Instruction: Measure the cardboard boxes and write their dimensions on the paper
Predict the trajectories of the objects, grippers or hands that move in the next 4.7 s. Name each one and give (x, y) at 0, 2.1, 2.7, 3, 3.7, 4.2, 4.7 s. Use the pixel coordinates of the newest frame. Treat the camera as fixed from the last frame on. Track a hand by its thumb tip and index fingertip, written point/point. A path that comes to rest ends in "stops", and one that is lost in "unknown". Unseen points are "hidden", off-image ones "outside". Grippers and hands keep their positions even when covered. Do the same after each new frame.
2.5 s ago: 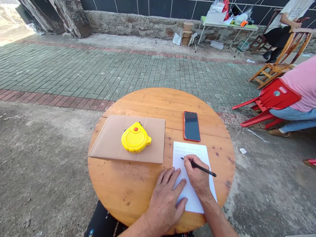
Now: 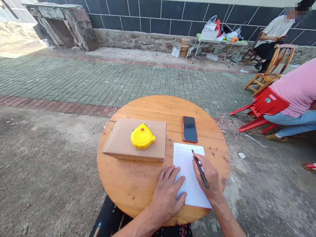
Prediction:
black pen: (200, 169) (186, 178) stops
yellow tape measure: (142, 137) (142, 137) (142, 137) (142, 137) (141, 138) (151, 165) (171, 143)
left hand: (185, 194)/(185, 179) outside (143, 236)/outside unknown

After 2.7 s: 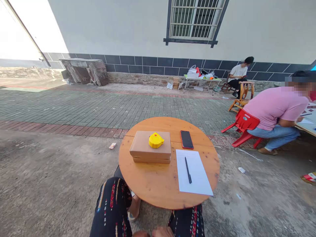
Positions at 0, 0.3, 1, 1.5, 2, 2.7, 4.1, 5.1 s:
yellow tape measure: (156, 140) (156, 140) (156, 140) (167, 148) (176, 140) (183, 167) (194, 175) (188, 140)
brown cardboard box: (151, 147) (151, 147) (151, 147) (151, 147) (152, 146) (153, 163) (154, 155) (154, 155)

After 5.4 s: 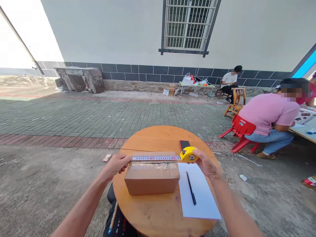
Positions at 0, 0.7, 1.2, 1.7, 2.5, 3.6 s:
yellow tape measure: (189, 155) (190, 156) (193, 154) (183, 197) (173, 199) (171, 201)
left hand: (131, 159)/(126, 164) (133, 158)/(127, 164) (130, 149)/(126, 155) (162, 153)/(157, 157) (166, 151)/(160, 152) (165, 153)/(162, 154)
right hand: (192, 151)/(186, 151) (193, 152)/(187, 152) (197, 154)/(190, 150) (183, 206)/(178, 181) (169, 198)/(171, 185) (164, 204)/(172, 185)

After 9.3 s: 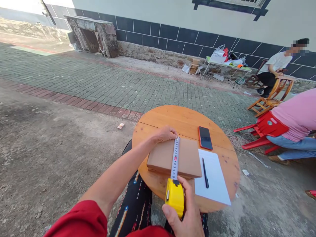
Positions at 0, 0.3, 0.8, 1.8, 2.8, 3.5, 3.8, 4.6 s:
yellow tape measure: (175, 197) (175, 197) (174, 197) (178, 204) (189, 224) (231, 211) (222, 182) (201, 156)
brown cardboard box: (174, 158) (174, 158) (174, 158) (174, 158) (174, 158) (174, 158) (174, 158) (172, 138)
left hand: (176, 138)/(176, 140) (176, 138)/(176, 139) (177, 137)/(177, 138) (178, 135)/(178, 136) (177, 195)/(173, 190) (149, 165)/(145, 152) (156, 159)/(152, 150) (154, 150)/(152, 139)
right hand: (167, 200)/(178, 178) (167, 200)/(178, 178) (168, 201)/(178, 179) (173, 216)/(182, 186) outside/(191, 208) (254, 226)/(235, 205) (238, 188)/(226, 175) (210, 156)/(205, 150)

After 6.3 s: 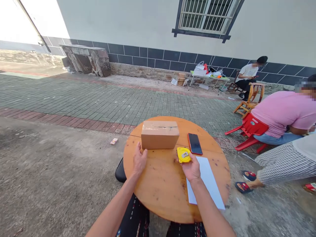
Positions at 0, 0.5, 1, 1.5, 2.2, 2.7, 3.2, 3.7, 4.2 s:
black pen: (198, 179) (198, 179) (198, 179) (199, 177) (253, 194) (226, 185) (204, 173) (201, 172) (200, 171)
yellow tape measure: (184, 155) (166, 166) (160, 168) stops
left hand: (147, 149)/(142, 141) (145, 186)/(147, 177) (144, 199)/(147, 190) (166, 222)/(172, 218) (204, 212)/(203, 196) (194, 212)/(195, 198) (192, 207)/(195, 196) stops
right hand: (189, 152)/(185, 149) (163, 174)/(163, 160) (180, 175)/(177, 171) (201, 180)/(200, 183) (251, 190)/(242, 188) (218, 177)/(214, 177) (196, 167)/(194, 170) (193, 167)/(191, 169) (193, 166)/(190, 169)

